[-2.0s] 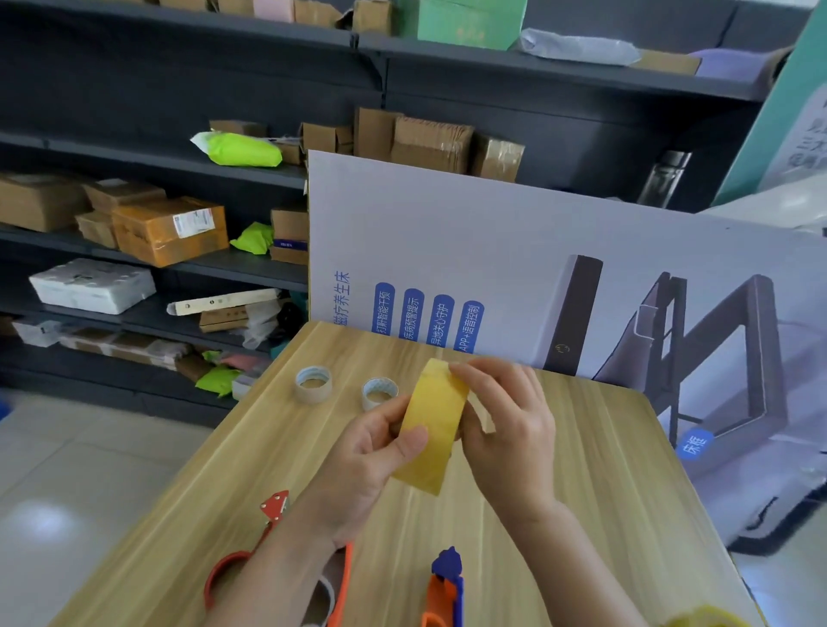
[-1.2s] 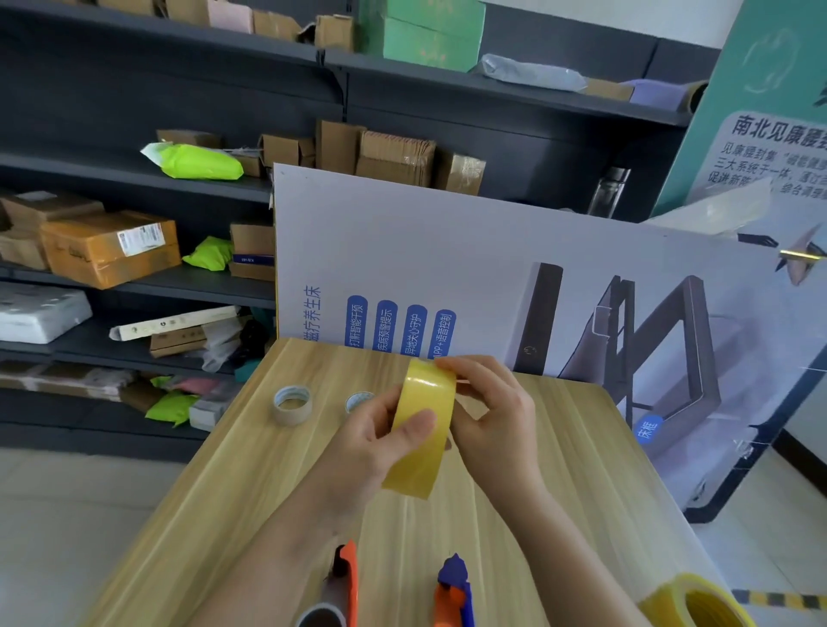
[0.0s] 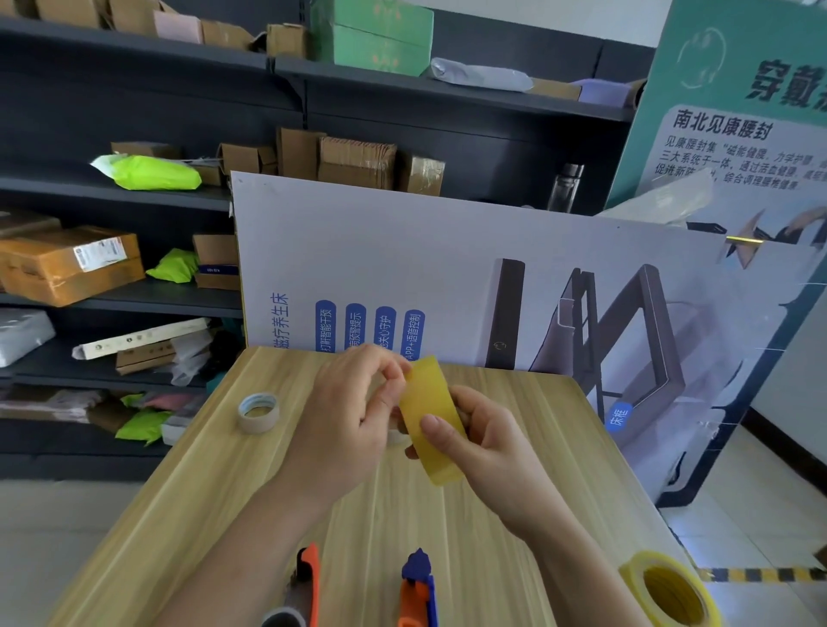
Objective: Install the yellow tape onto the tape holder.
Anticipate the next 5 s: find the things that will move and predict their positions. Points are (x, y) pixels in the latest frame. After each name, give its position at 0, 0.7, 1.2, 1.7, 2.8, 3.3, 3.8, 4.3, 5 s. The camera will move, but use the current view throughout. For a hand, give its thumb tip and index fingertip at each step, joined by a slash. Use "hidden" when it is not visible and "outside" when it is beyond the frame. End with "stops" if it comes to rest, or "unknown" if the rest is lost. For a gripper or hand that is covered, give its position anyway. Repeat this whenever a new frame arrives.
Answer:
yellow tape roll: (432, 420) (443, 470) (437, 484) (396, 597) outside outside outside outside (419, 521)
orange and blue tape dispenser: (416, 595) (416, 595) (416, 595) (416, 595) outside outside (437, 624) (432, 606) (399, 488)
left hand: (401, 373)/(400, 385) (382, 397)/(412, 411) (396, 452)/(405, 478) (385, 579)/(384, 551) outside outside/(405, 602) outside/(402, 626) (416, 612)/(393, 611) (384, 461)/(413, 478)
right hand: (419, 415)/(411, 400) (444, 428)/(435, 448) (396, 511)/(412, 500) (447, 548)/(449, 560) (452, 587)/(452, 596) outside/(452, 616) (472, 611)/(461, 608) outside (421, 507)/(404, 511)

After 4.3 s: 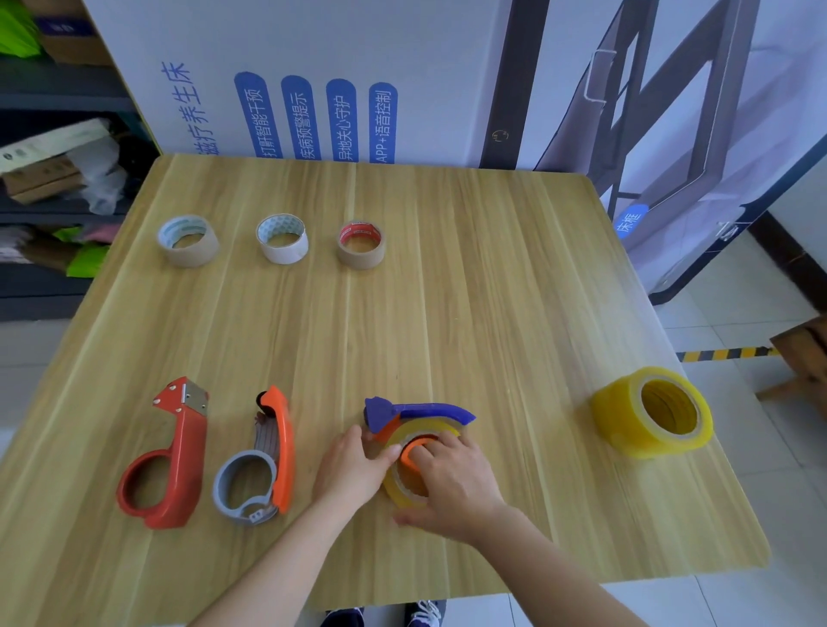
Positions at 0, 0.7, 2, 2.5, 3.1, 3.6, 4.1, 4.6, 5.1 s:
yellow tape roll: (424, 462) (379, 381) (295, 348) (304, 337) (334, 340) (321, 336) (314, 360) (294, 339) (300, 357)
orange and blue tape dispenser: (411, 437) (317, 366) hidden hidden hidden hidden hidden hidden hidden
left hand: (395, 439)/(371, 436) (322, 306)/(373, 322) (223, 215)/(176, 208) (224, 135)/(135, 147) (189, 136)/(135, 134) (138, 79)/(143, 73) outside/(113, 21) outside outside
right hand: (389, 517)/(417, 471) (378, 371)/(357, 372) (225, 304)/(280, 300) (207, 307)/(291, 310) (280, 274)/(296, 310) (271, 303)/(296, 314) (248, 281)/(266, 323) (234, 295)/(240, 314) (261, 321)/(253, 333)

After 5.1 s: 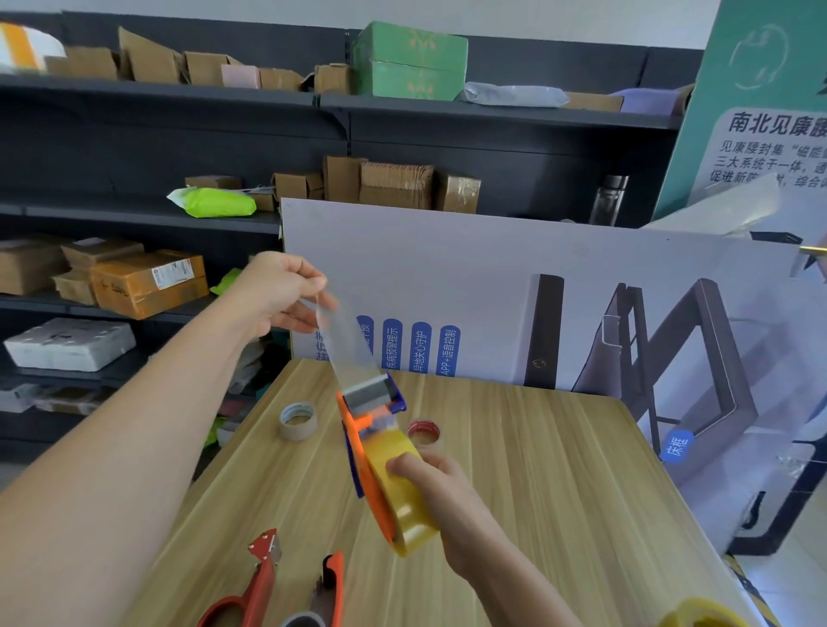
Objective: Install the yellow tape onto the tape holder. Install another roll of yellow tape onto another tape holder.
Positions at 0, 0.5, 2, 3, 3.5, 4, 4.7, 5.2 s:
yellow tape roll: (399, 490) (400, 507) (482, 490) outside outside outside stops
orange and blue tape dispenser: (370, 450) (370, 468) (456, 455) outside outside outside outside outside
yellow tape roll: (703, 615) (703, 615) (703, 615) (703, 615) (703, 615) (703, 615) (703, 615) outside
left hand: (319, 282)/(326, 285) (315, 278)/(314, 274) (430, 512)/(434, 530) outside outside outside outside outside
right hand: (388, 464)/(376, 474) (388, 450)/(376, 470) (498, 442)/(477, 446) outside outside outside outside outside

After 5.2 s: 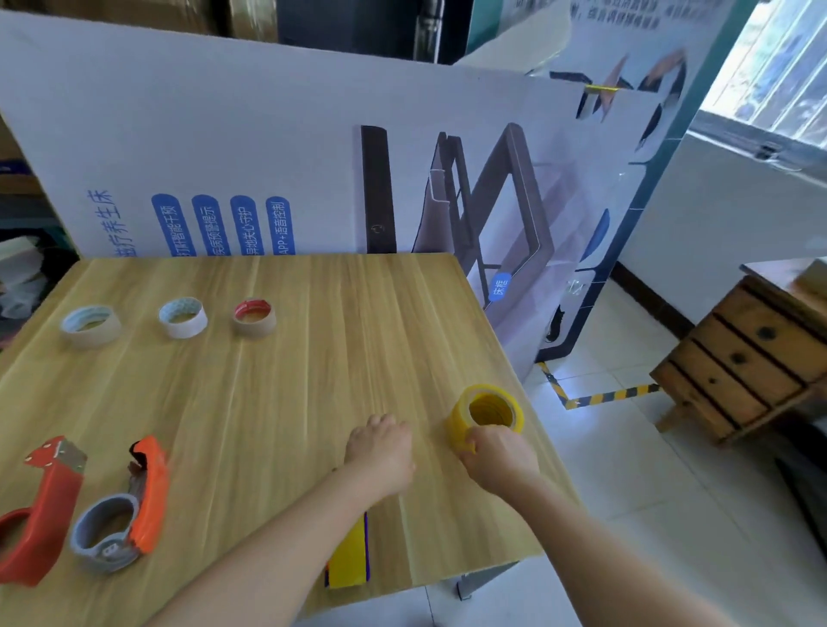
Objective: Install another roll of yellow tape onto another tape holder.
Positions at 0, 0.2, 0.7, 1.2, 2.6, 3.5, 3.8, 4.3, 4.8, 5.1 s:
yellow tape roll: (488, 415) (484, 417) (482, 422) (471, 334) (290, 273) (233, 260) (205, 260) (90, 253) (30, 282) (43, 319)
left hand: (414, 457)/(404, 426) (446, 424)/(437, 406) (463, 398)/(462, 395) (495, 314)/(475, 315) (277, 205)/(280, 257) (209, 200)/(202, 179) (157, 168)/(209, 227) (13, 206)/(27, 166) outside outside
right hand: (462, 444)/(470, 447) (491, 414)/(499, 415) (507, 405)/(512, 405) (497, 328)/(491, 316) (283, 265)/(282, 279) (213, 211)/(191, 219) (176, 227)/(150, 231) (53, 207)/(28, 219) outside outside

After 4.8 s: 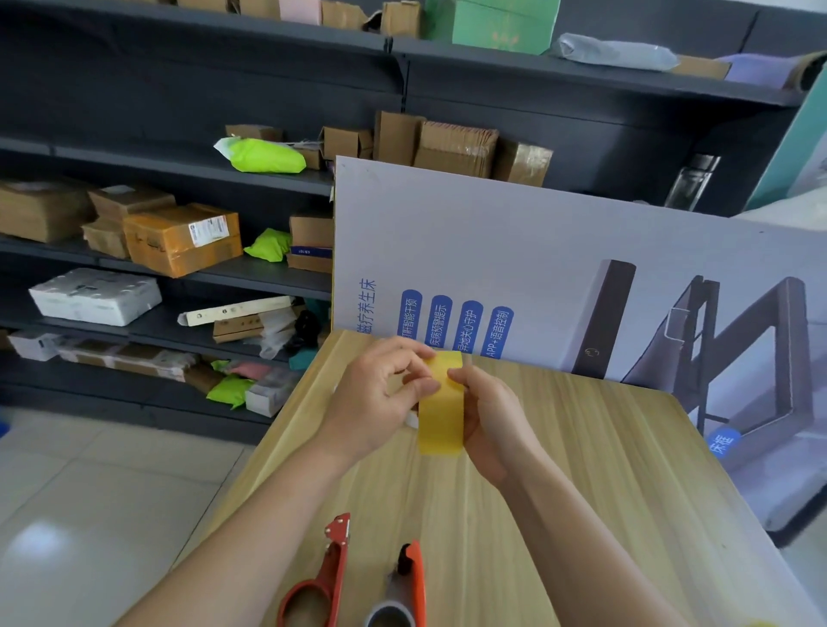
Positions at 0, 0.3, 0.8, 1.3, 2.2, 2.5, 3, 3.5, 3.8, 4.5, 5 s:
yellow tape roll: (441, 402) (444, 438) (444, 472) (399, 530) outside outside outside outside outside (407, 564) (417, 489)
orange and grey tape dispenser: (401, 593) (401, 593) (401, 593) (401, 593) (405, 625) (420, 626) (422, 606) (422, 606) (417, 602) (433, 552) (402, 457)
left hand: (435, 380)/(429, 387) (413, 360)/(414, 378) (407, 399)/(420, 433) (386, 516)/(385, 499) (380, 625)/(409, 616) (397, 619)/(421, 615) (398, 608)/(420, 592) (399, 578)/(417, 570) (399, 582)/(413, 572) (387, 479)/(409, 512) (401, 424)/(410, 422)
right hand: (442, 374)/(426, 372) (437, 431)/(413, 411) (431, 479)/(446, 486) (382, 525)/(387, 518) (441, 620)/outside (478, 608)/(472, 621) outside/(429, 625) (425, 601)/(430, 611) (430, 596)/(425, 601) (393, 589)/(417, 598) (419, 502)/(416, 495)

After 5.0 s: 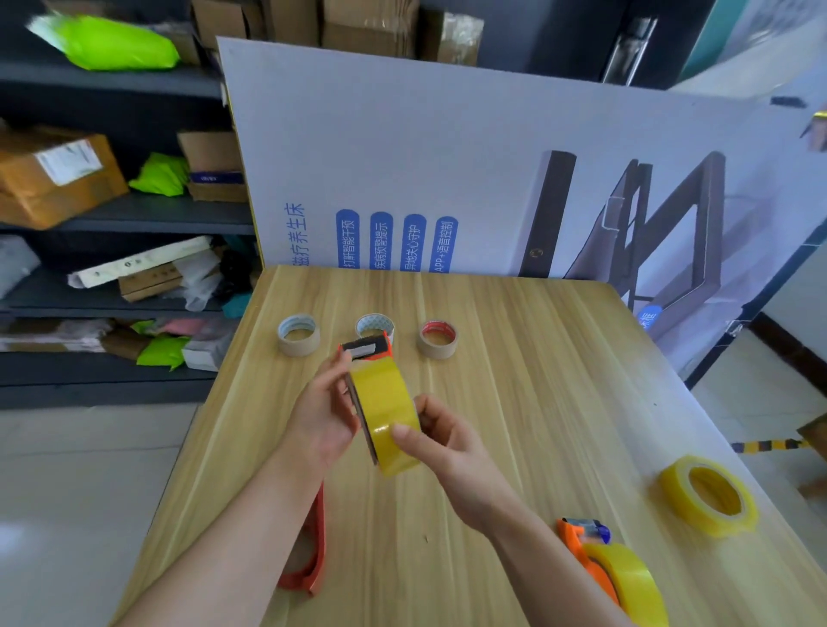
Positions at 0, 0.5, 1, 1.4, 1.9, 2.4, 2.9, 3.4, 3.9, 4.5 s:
yellow tape roll: (386, 415) (398, 393) (407, 377) (406, 381) (415, 395) (401, 409) (377, 401) (375, 405) (383, 405) (383, 423)
orange and grey tape dispenser: (366, 388) (375, 347) (386, 319) (384, 338) (390, 352) (369, 371) (345, 358) (339, 359) (342, 360) (343, 381)
left hand: (359, 354)/(367, 350) (362, 309)/(363, 279) (381, 323)/(375, 318) (385, 308)/(381, 307) (384, 279)/(375, 289) (359, 283)/(356, 297) (309, 267)/(308, 279) (295, 245)/(297, 258) (261, 186)/(269, 201) (232, 161)/(241, 178)
right hand: (391, 429)/(387, 423) (400, 351)/(383, 375) (382, 358)/(392, 358) (381, 378)/(393, 375) (402, 403)/(398, 389) (363, 387)/(378, 394) (345, 413)/(365, 396) (355, 390)/(355, 392) (371, 379)/(365, 389) (374, 388)/(378, 410)

